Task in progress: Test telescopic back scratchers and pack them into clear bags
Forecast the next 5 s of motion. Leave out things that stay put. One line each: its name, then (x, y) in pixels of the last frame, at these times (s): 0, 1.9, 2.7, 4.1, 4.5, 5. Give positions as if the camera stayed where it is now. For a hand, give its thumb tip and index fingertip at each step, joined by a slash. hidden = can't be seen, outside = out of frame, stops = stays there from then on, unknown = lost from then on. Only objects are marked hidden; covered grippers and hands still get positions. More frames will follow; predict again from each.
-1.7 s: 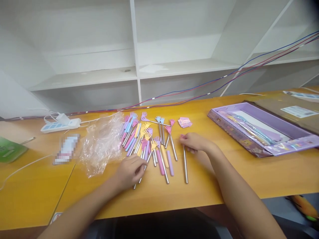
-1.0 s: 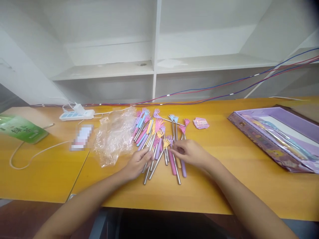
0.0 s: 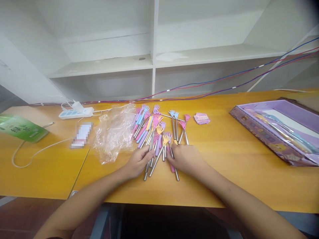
telescopic back scratcher with pink claw: hidden (172, 150) (172, 140) (167, 144) (167, 146) (166, 147)
pink handle grip: (172, 167) hidden (145, 140) (143, 147) stops
left hand: (155, 151)/(151, 160) (161, 162)/(155, 169) (144, 144)/(148, 139) (146, 149)/(148, 147) (148, 150)/(149, 148) (149, 151)/(150, 150)
right hand: (168, 150)/(174, 154) (168, 145)/(166, 152) (180, 138)/(180, 140) (176, 144)/(173, 144) (173, 146)/(171, 145) (173, 147)/(168, 147)

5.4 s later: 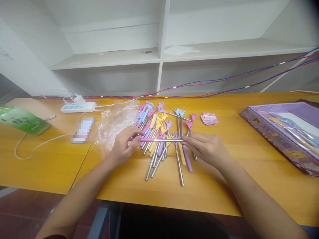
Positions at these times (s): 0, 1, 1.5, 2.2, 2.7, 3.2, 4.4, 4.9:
telescopic back scratcher with pink claw: (174, 140) (167, 151) (166, 152) (165, 154) (165, 155) (164, 156) (162, 146) (163, 141)
pink handle grip: (142, 139) (145, 151) (145, 152) (146, 152) (146, 154) (147, 154) hidden hidden
left hand: (142, 138)/(144, 136) (138, 142)/(150, 134) (139, 143)/(151, 135) (141, 145)/(152, 137) (141, 146)/(153, 138) (142, 146)/(153, 139) (146, 148)/(146, 149) (140, 141)/(144, 142)
right hand: (186, 141)/(183, 140) (179, 152)/(172, 152) (177, 153)/(172, 154) (174, 155)/(171, 155) (174, 155)/(169, 155) (174, 155)/(169, 155) (169, 147)/(174, 149) (176, 142)/(177, 145)

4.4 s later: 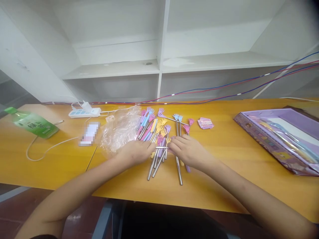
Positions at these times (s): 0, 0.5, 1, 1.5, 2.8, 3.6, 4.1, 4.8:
telescopic back scratcher with pink claw: (162, 147) (164, 143) (170, 153) (172, 153) (172, 141) (179, 142) (191, 150) (179, 138)
left hand: (148, 150)/(148, 151) (143, 143)/(146, 144) (110, 147)/(112, 149) (115, 148)/(109, 149) (158, 143)/(157, 143) (117, 140)/(114, 143) (114, 146)/(108, 148) (140, 141)/(137, 139)
right hand: (169, 148)/(174, 151) (175, 145)/(176, 146) (231, 155)/(237, 163) (241, 162)/(244, 167) (183, 140)/(184, 142) (245, 144)/(248, 148) unknown

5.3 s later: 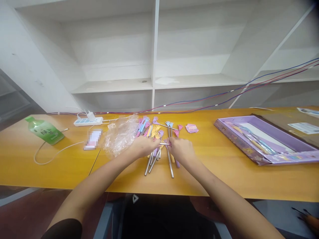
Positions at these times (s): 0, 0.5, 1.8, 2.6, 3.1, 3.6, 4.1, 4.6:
telescopic back scratcher with pink claw: (163, 143) (161, 141) (172, 140) (169, 137) (161, 144) (161, 146) (170, 137) (178, 136)
pink handle grip: hidden (134, 140) hidden hidden hidden (136, 144) (156, 139) (174, 147)
left hand: (154, 145)/(153, 143) (155, 143)/(154, 143) (118, 135)/(118, 136) (141, 138)/(138, 140) (148, 144)/(148, 145) (155, 146)/(155, 146) (154, 140)/(151, 142) (135, 129)/(132, 128)
right hand: (171, 143)/(172, 144) (164, 141)/(166, 143) unknown

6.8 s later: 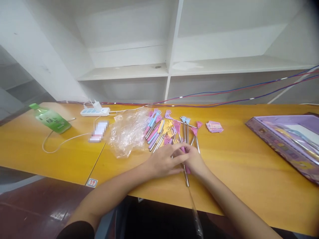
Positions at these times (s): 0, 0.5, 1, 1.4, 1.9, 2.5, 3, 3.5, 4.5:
telescopic back scratcher with pink claw: (183, 150) (180, 145) (179, 147) (181, 147) (181, 146) (184, 143) (181, 145) (180, 145) (172, 148)
narrow clear plastic bag: (192, 196) (167, 142) (162, 138) (164, 144) (163, 149) (154, 136) (156, 137) (157, 138) (161, 139)
left hand: (182, 168)/(188, 155) (166, 140)/(166, 133) (157, 130)/(160, 128) (165, 145)/(169, 142) (171, 163)/(175, 145) (162, 144)/(158, 131) (167, 146)/(163, 134) (168, 145)/(166, 134) (173, 148)/(170, 147)
right hand: (171, 148)/(175, 151) (173, 148)/(176, 151) (172, 149)/(174, 151) (174, 147)/(177, 152) (175, 147)/(179, 153) (189, 143)/(188, 151) (184, 146)/(184, 153) (183, 146)/(180, 154) (173, 154)/(172, 139)

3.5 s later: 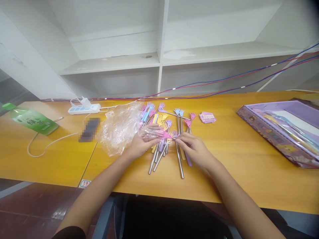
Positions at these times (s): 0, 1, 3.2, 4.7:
telescopic back scratcher with pink claw: (174, 139) (167, 142) hidden (166, 126)
narrow clear plastic bag: (151, 134) (155, 134) hidden (160, 117)
left hand: (162, 140)/(160, 128) (167, 143)/(165, 142) (88, 131)/(89, 130) (149, 136)/(150, 131)
right hand: (177, 140)/(175, 148) (167, 149)/(167, 133) unknown

